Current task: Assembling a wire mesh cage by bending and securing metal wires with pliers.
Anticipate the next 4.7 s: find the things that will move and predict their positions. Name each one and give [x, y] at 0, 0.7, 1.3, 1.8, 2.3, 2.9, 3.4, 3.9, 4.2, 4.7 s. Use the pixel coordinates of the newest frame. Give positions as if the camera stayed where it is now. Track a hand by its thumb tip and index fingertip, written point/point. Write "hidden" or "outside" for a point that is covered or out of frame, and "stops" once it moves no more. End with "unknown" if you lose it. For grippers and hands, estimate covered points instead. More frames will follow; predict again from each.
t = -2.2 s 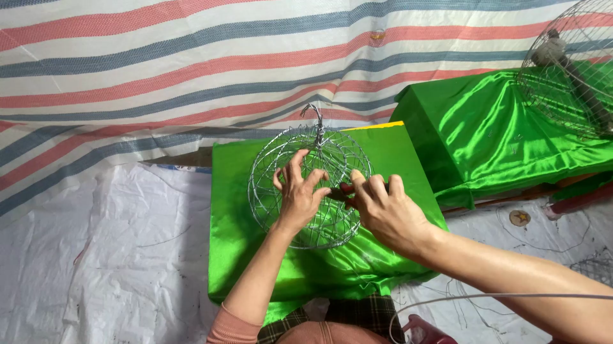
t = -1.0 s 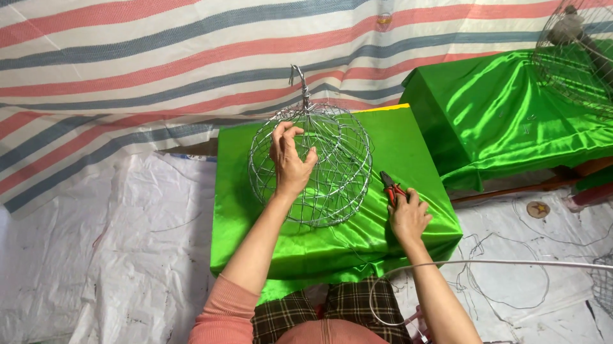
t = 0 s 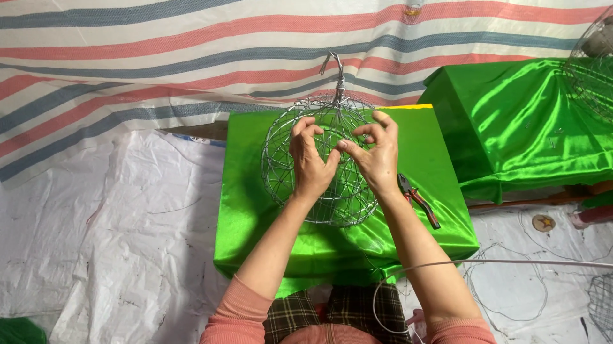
left hand: [337, 149]/[320, 130] [338, 144]/[327, 127] [337, 142]/[326, 125] [351, 133]/[318, 99] [350, 134]/[324, 99] [298, 182]/[267, 164] [349, 149]/[317, 115] [330, 166]/[299, 139] [329, 215]/[320, 200] [346, 159]/[319, 123]
right hand: [339, 145]/[355, 137] [357, 136]/[346, 151] [348, 131]/[355, 150] [348, 149]/[359, 139] [348, 145]/[360, 146] [388, 184]/[394, 174] [377, 207]/[379, 200] [367, 213]/[360, 209] [416, 210]/[427, 207] [354, 211]/[349, 204]

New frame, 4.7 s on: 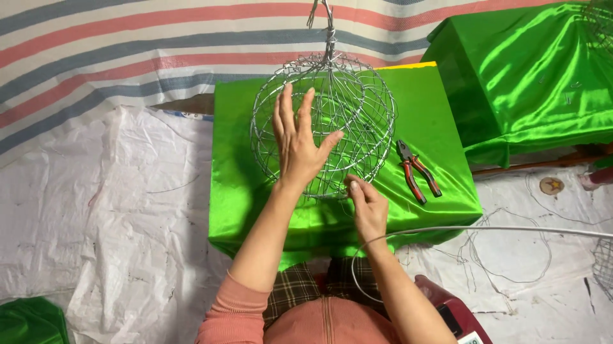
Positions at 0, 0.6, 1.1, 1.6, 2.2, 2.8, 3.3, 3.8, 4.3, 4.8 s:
left hand: [340, 130]/[308, 92] [350, 144]/[318, 101] [346, 142]/[319, 122] [347, 129]/[316, 125] [346, 133]/[317, 119] [347, 137]/[312, 111] [345, 136]/[315, 115] [328, 129]/[309, 109] [342, 138]/[314, 125] [342, 136]/[314, 126]
right hand: [352, 185]/[346, 178] [347, 160]/[336, 168] [347, 157]/[336, 168] [345, 159]/[330, 164] [348, 181]/[341, 173] [355, 162]/[345, 155] [347, 154]/[335, 156] [342, 159]/[331, 164] stops

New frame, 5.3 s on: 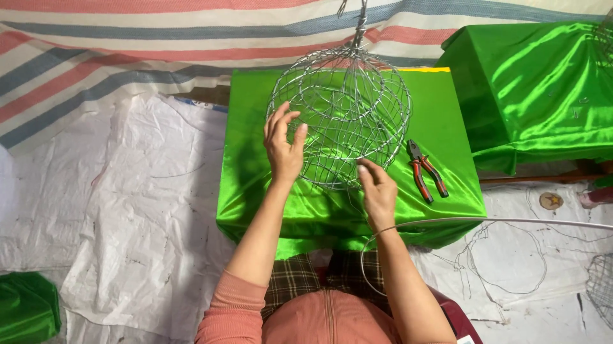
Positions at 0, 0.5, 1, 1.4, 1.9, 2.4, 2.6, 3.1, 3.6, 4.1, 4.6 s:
silver wire mesh cage with hook: [339, 117] [340, 117] [338, 116] [338, 118] [339, 114] [339, 112] [335, 112] [336, 111] [337, 106] [340, 87] [339, 74]
left hand: [305, 124]/[296, 114] [318, 132]/[298, 114] [340, 154]/[315, 131] [323, 181]/[322, 172] [356, 160]/[334, 157] [353, 159]/[339, 161] [351, 145]/[335, 151] [345, 141]/[334, 143] [342, 185]/[343, 168] [340, 135]/[355, 121] [351, 103]/[362, 87]
right hand: [362, 169]/[361, 162] [377, 182]/[371, 181] [355, 195]/[356, 188] [350, 197]/[350, 187] [343, 174]/[355, 164] [343, 178]/[348, 162] [369, 187]/[374, 176] [353, 192]/[353, 185] [354, 191]/[356, 186] [349, 177]/[344, 173] [356, 150]/[346, 138]

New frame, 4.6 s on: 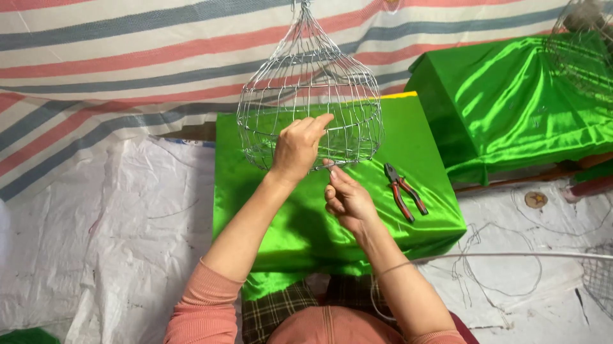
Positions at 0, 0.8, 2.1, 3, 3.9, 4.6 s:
left hand: [322, 131]/[330, 116] [324, 164]/[324, 142] [318, 159]/[319, 151] [315, 153]/[322, 146] [325, 164]/[334, 155] [324, 166]/[332, 161]
right hand: [334, 173]/[325, 162] [334, 164]/[328, 162] [333, 173]/[324, 162] [331, 211]/[330, 211] [351, 96]/[352, 93] [355, 87]/[353, 80]

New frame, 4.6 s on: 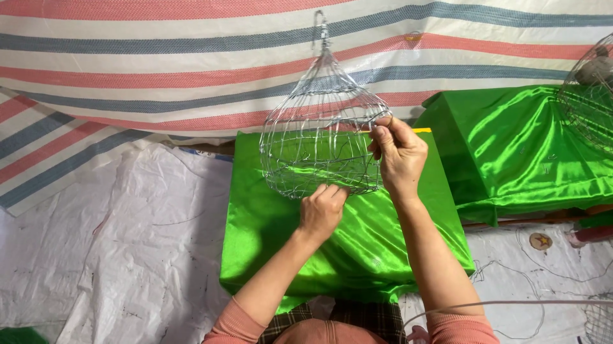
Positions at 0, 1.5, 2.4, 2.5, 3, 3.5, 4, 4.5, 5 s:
silver wire mesh cage with hook: [325, 134] [318, 125] [326, 142] [326, 144] [327, 153] [329, 153] [328, 149] [329, 149] [328, 156]
left hand: [338, 196]/[346, 191] [334, 178]/[331, 171] [344, 203]/[343, 190] [343, 206]/[342, 190] [349, 218]/[349, 217] [343, 219]/[341, 217] [343, 217]/[341, 216] [344, 223]/[346, 211] [332, 196]/[329, 193]
right hand: [378, 127]/[377, 120] [334, 261]/[343, 263] [347, 210]/[340, 211] [345, 218]/[338, 220] [350, 202]/[365, 187] [339, 193]/[344, 177] [344, 199]/[349, 179] [349, 225]/[344, 218] [340, 236]/[340, 223]

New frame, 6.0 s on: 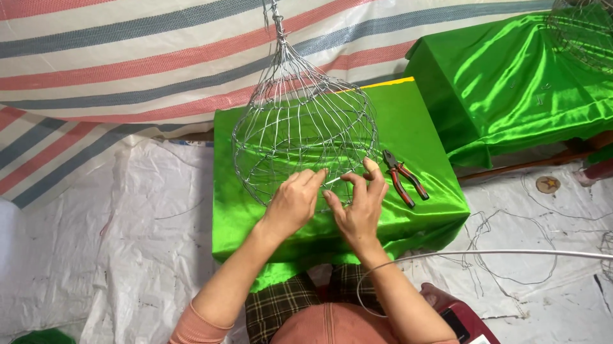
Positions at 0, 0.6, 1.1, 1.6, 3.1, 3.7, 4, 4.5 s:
silver wire mesh cage with hook: [305, 134] [308, 136] [308, 137] [303, 142] [307, 148] [309, 153] [306, 155] [302, 160]
left hand: [316, 190]/[323, 169] [326, 196]/[332, 169] [327, 191]/[334, 175] [326, 188]/[321, 176] [335, 188]/[328, 189] [332, 198]/[333, 180] [326, 238]/[328, 222] [328, 225]/[335, 214]
right hand: [327, 190]/[345, 177] [331, 187]/[350, 171] [334, 185]/[347, 172] [336, 180]/[345, 170] [334, 210]/[338, 209] [346, 207]/[355, 196] [344, 204]/[348, 193] [341, 207]/[345, 195]

